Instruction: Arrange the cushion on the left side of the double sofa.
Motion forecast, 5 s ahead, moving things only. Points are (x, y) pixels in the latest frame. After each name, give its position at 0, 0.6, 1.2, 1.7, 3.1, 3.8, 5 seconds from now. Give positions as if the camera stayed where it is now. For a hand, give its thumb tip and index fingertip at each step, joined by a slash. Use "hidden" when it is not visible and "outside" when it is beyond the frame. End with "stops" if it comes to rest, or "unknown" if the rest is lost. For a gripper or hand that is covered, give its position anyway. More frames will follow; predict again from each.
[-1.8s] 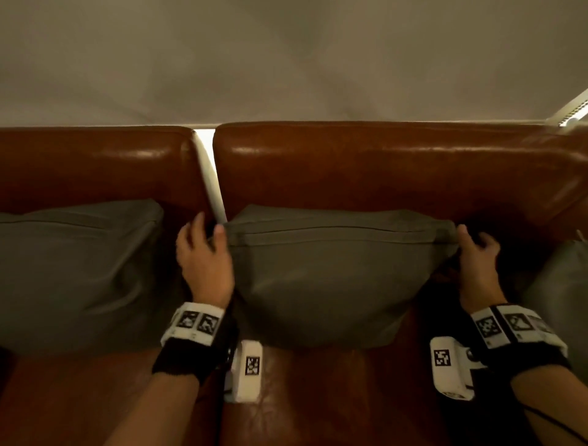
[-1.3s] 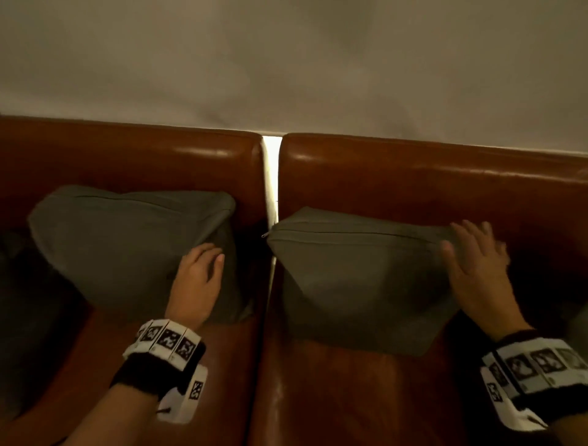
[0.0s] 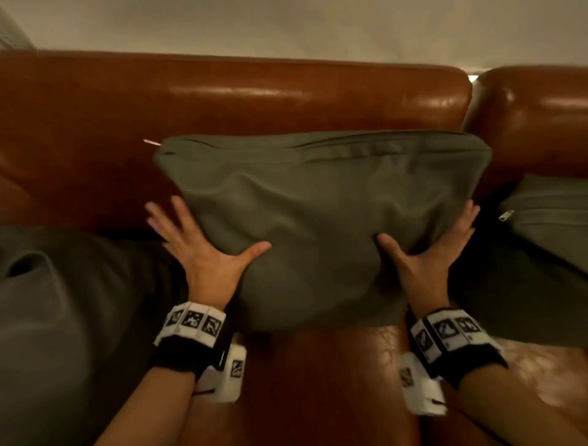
gray zippered cushion: (322, 230) (324, 275) (322, 271) (319, 266) (332, 274) (333, 283) (328, 290)
left hand: (265, 237)/(177, 194) (276, 262)/(198, 225) (349, 249)/(344, 215) (297, 276)/(287, 244) (156, 196)/(175, 209) (156, 210)/(167, 226) (160, 242)/(163, 255)
right hand: (379, 233)/(461, 201) (310, 251)/(333, 206) (343, 248)/(348, 212) (321, 285)/(323, 245) (443, 179)/(480, 165) (494, 231)/(487, 244) (329, 272)/(324, 239)

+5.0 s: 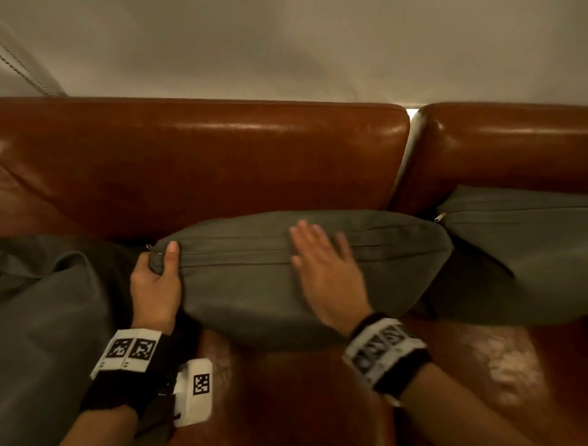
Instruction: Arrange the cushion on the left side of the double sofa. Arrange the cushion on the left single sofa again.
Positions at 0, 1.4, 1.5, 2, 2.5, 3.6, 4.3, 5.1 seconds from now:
gray zippered cushion: (299, 274) (303, 232) (297, 236) (309, 242) (312, 236) (105, 263) stops
gray zippered cushion: (60, 322) (60, 322) (60, 322) (60, 322) (60, 322) (60, 322) (17, 351) (82, 392)
left hand: (170, 242)/(172, 252) (180, 186)/(195, 207) (192, 195)/(201, 225) (199, 206)/(219, 222) (268, 206)/(266, 184) (168, 401)/(170, 386) (50, 387)/(18, 365) outside
right hand: (299, 260)/(297, 237) (411, 203)/(411, 211) (406, 208)/(397, 221) (411, 222)/(400, 233) (365, 206)/(365, 189) (180, 340)/(172, 339) (49, 357)/(15, 326) outside/(17, 261)

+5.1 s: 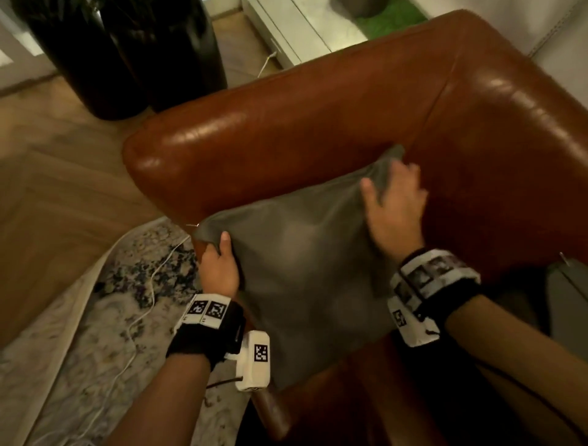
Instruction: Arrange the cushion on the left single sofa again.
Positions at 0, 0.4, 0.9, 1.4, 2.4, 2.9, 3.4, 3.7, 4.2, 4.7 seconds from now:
gray zippered cushion: (308, 267) (311, 262) (319, 236) (313, 232) (326, 240) (335, 238) (342, 248) (311, 251) (310, 248) (304, 260)
left hand: (222, 230)/(222, 239) (216, 230)/(223, 239) (215, 220)/(214, 220) (203, 225)/(205, 226) (201, 203)/(198, 211) (175, 218)/(178, 231) (171, 266)/(183, 268) (158, 274)/(171, 285) (142, 264)/(143, 279) (150, 261)/(179, 269)
right hand: (366, 180)/(392, 163) (358, 210)/(358, 185) (405, 189)/(420, 180) (401, 215)/(407, 192) (422, 137)/(418, 150) (474, 129)/(465, 149) (172, 285)/(168, 241) (367, 217)/(363, 189) (437, 168)/(452, 163) (434, 155)/(429, 180)

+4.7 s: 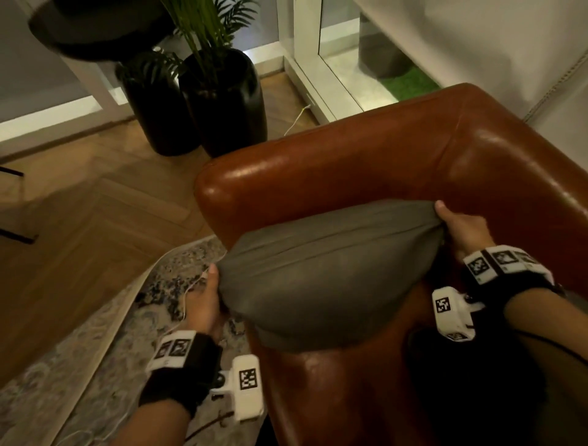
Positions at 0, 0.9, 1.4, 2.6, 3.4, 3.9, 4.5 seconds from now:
gray zippered cushion: (326, 274) (355, 263) (353, 269) (346, 270) (351, 249) (342, 260) (331, 268)
left hand: (211, 260)/(227, 270) (244, 245)/(240, 262) (253, 264)/(248, 281) (253, 298)/(263, 294) (270, 286)/(273, 289) (225, 243)/(244, 244) (223, 242)/(201, 232)
right hand: (436, 194)/(434, 213) (461, 191)/(448, 210) (341, 215)/(344, 200) (428, 243)/(414, 258) (430, 225)/(419, 219) (438, 167)/(431, 181) (405, 187)/(412, 174)

